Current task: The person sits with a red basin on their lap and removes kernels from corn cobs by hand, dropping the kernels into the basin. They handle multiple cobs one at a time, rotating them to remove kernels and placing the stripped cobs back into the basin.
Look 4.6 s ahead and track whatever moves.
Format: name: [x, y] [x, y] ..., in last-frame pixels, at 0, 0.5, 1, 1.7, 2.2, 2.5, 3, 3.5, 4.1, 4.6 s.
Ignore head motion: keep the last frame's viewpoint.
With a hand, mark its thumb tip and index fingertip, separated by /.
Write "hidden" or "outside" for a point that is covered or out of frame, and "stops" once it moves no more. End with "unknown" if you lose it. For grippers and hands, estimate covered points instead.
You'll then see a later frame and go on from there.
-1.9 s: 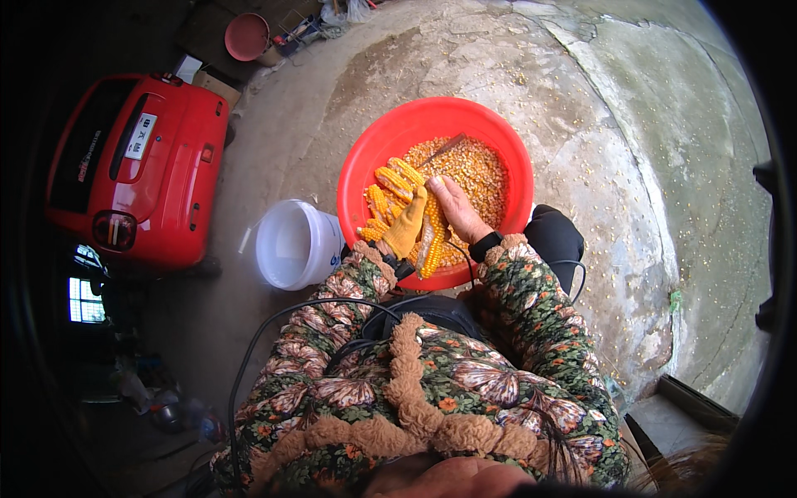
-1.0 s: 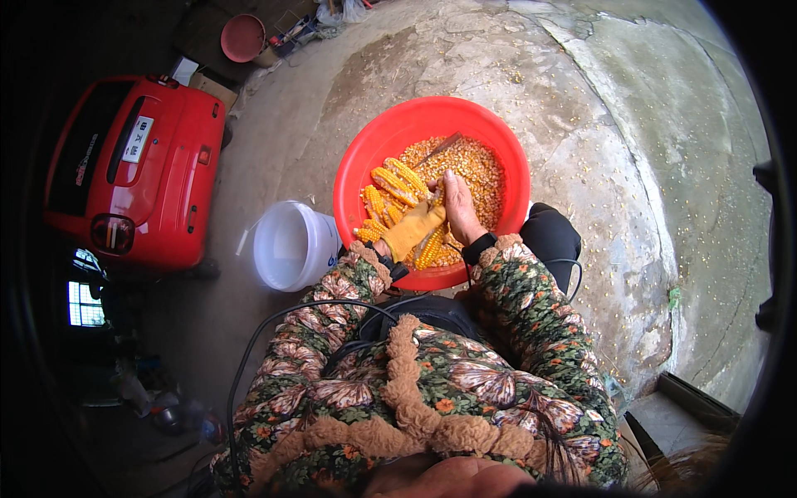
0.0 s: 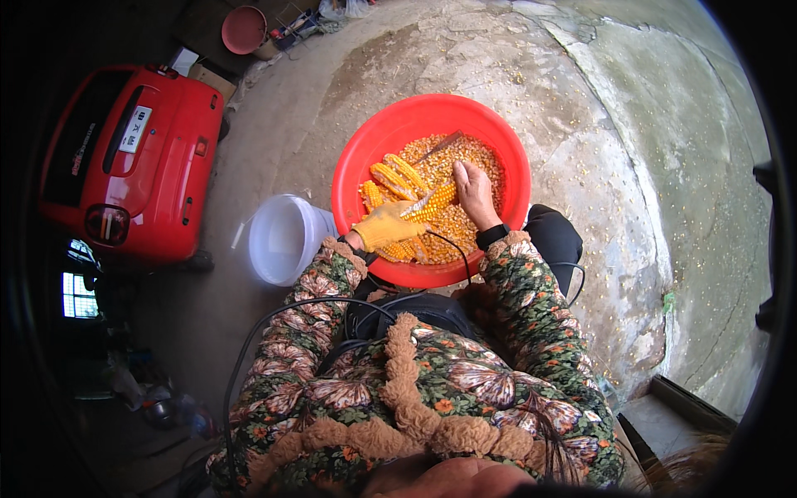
yellow corn cob with white core: [430, 205] [432, 221] [425, 219] [422, 223] [427, 226] [423, 221] [428, 227] [422, 226] [427, 228] [422, 204]
left hand: [424, 229]/[421, 209] [423, 239]/[416, 221] [418, 236]/[411, 217] [420, 239]/[411, 220] [422, 240]/[416, 223] [415, 242]/[415, 224] [419, 243]/[419, 232] [411, 244]/[415, 241] [429, 240]/[423, 231] [413, 214]/[419, 208]
right hand: [454, 164]/[456, 178] [450, 178]/[459, 193] [431, 194]/[447, 208] [423, 198]/[438, 210] [428, 186]/[441, 201] [425, 195]/[439, 207] [433, 185]/[447, 200] [418, 200]/[434, 216] [434, 182]/[445, 197] [429, 183]/[440, 149]

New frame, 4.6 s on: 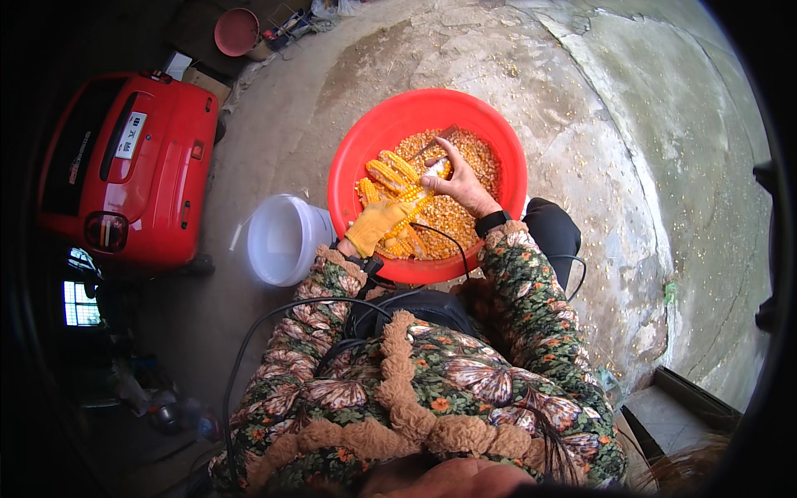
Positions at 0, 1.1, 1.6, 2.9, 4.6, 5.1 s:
yellow corn cob with white core: [417, 199] [424, 216] [418, 215] [419, 201] [416, 202] [422, 210]
left hand: [409, 209]/[415, 204] [439, 222]/[434, 233] [414, 207]/[426, 210] [402, 200]/[417, 215] [399, 201]/[413, 204] [410, 216]/[419, 207]
right hand: [423, 178]/[434, 144] [452, 153]/[457, 176] [439, 157]/[446, 168] [456, 146]/[445, 171] [447, 152]/[440, 167] [447, 156]/[450, 180]

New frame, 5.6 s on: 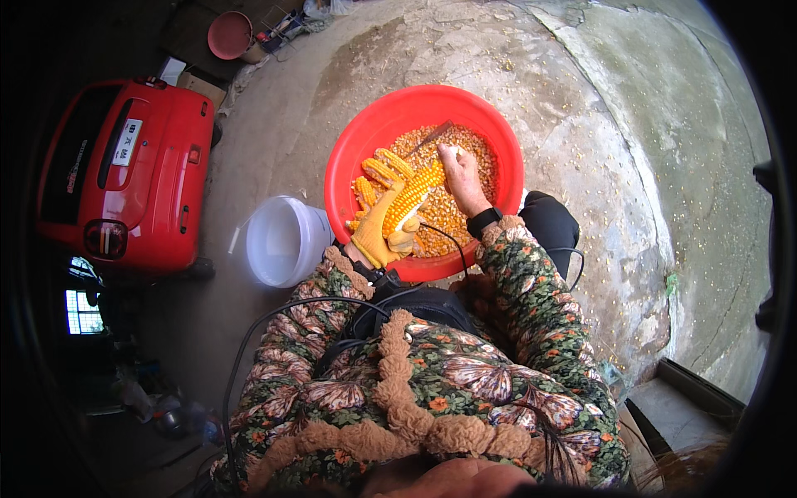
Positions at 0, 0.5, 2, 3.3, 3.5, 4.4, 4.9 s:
left hand: [395, 186]/[427, 204] [392, 185]/[424, 201] [390, 188]/[411, 199] [428, 205]/[405, 195] [432, 206]/[411, 196] [440, 212]/[418, 202] [431, 205]/[409, 195]
right hand: [438, 145]/[439, 157] [430, 152]/[436, 176] [429, 160]/[428, 165] [415, 175]/[417, 188] [420, 175]/[420, 186] [423, 171]/[423, 189] [418, 172]/[418, 182]

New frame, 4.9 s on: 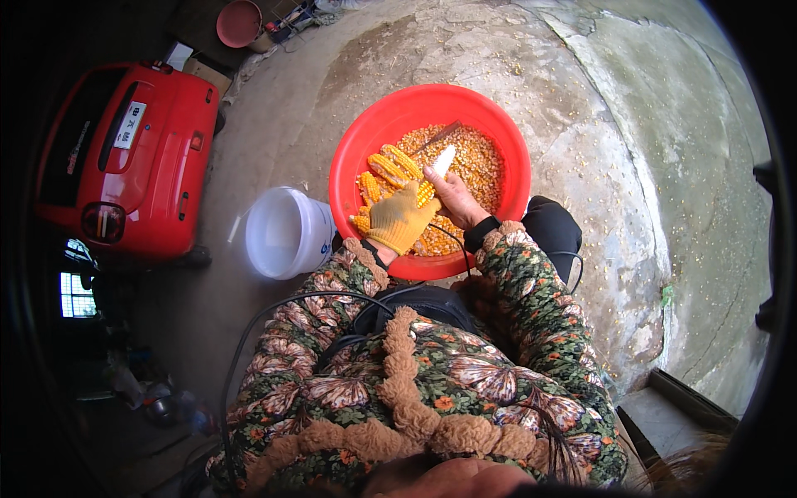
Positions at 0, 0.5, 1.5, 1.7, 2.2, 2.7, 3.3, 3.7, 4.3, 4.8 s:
yellow corn cob with white core: [426, 190] [428, 185] [436, 191] [436, 193] [441, 194] [445, 189] stops
left hand: [436, 204]/[415, 192] [422, 204]/[420, 187] [427, 201]/[433, 181] [430, 212]/[427, 182] [432, 208]/[438, 194] [420, 195]/[427, 196] [422, 193]/[427, 193] [429, 215]/[435, 194] [436, 203]/[428, 190] [431, 204]/[425, 206]
right hand: [425, 170]/[424, 180] [427, 169]/[430, 169] [433, 164]/[433, 179] [434, 166]/[432, 185] [441, 159]/[441, 181] [450, 158]/[447, 179] [451, 158]/[448, 177] [455, 156]/[451, 173] [458, 156]/[452, 172] [452, 160]/[448, 177]

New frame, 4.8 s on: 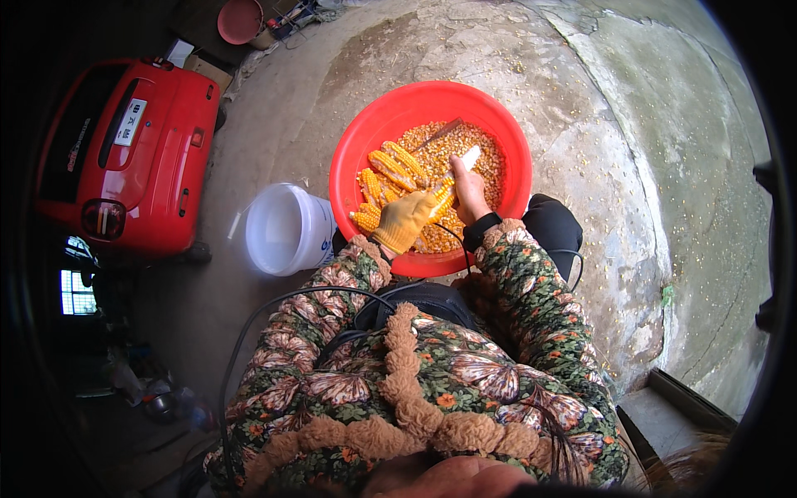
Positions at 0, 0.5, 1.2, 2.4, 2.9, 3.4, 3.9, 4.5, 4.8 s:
yellow corn cob with white core: [448, 188] [450, 184] [443, 190] [436, 194] [447, 190] [449, 200] [444, 204] [433, 204] [436, 207]
left hand: [432, 200]/[425, 203] [433, 186]/[424, 165] [433, 194]/[431, 193] [428, 196]/[428, 187] [424, 184]/[432, 173] [438, 197]/[439, 190] [454, 210]/[445, 188] [431, 209]/[434, 186] [439, 224]/[435, 187]
right hand: [453, 157]/[449, 174] [453, 154]/[451, 172] [443, 160]/[444, 181] [436, 166]/[437, 186] [462, 157]/[454, 172] [461, 169]/[457, 184] [455, 178]/[450, 190] [439, 191]/[439, 194] [432, 198]/[437, 200]

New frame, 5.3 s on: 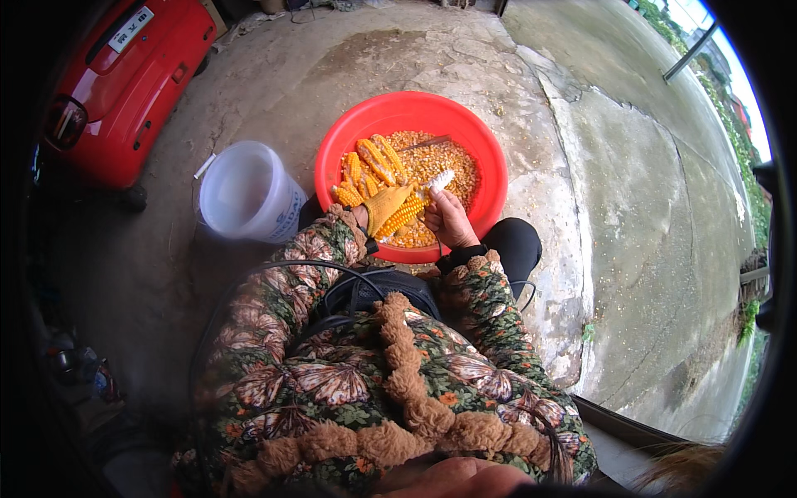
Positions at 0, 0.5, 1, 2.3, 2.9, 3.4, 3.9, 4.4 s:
left hand: [411, 218]/[413, 195] [410, 194]/[419, 199] [409, 220]/[414, 192] [414, 183]/[423, 200] [399, 206]/[408, 172] [410, 211]/[416, 185] [413, 199]/[412, 180] [413, 201]/[415, 179]

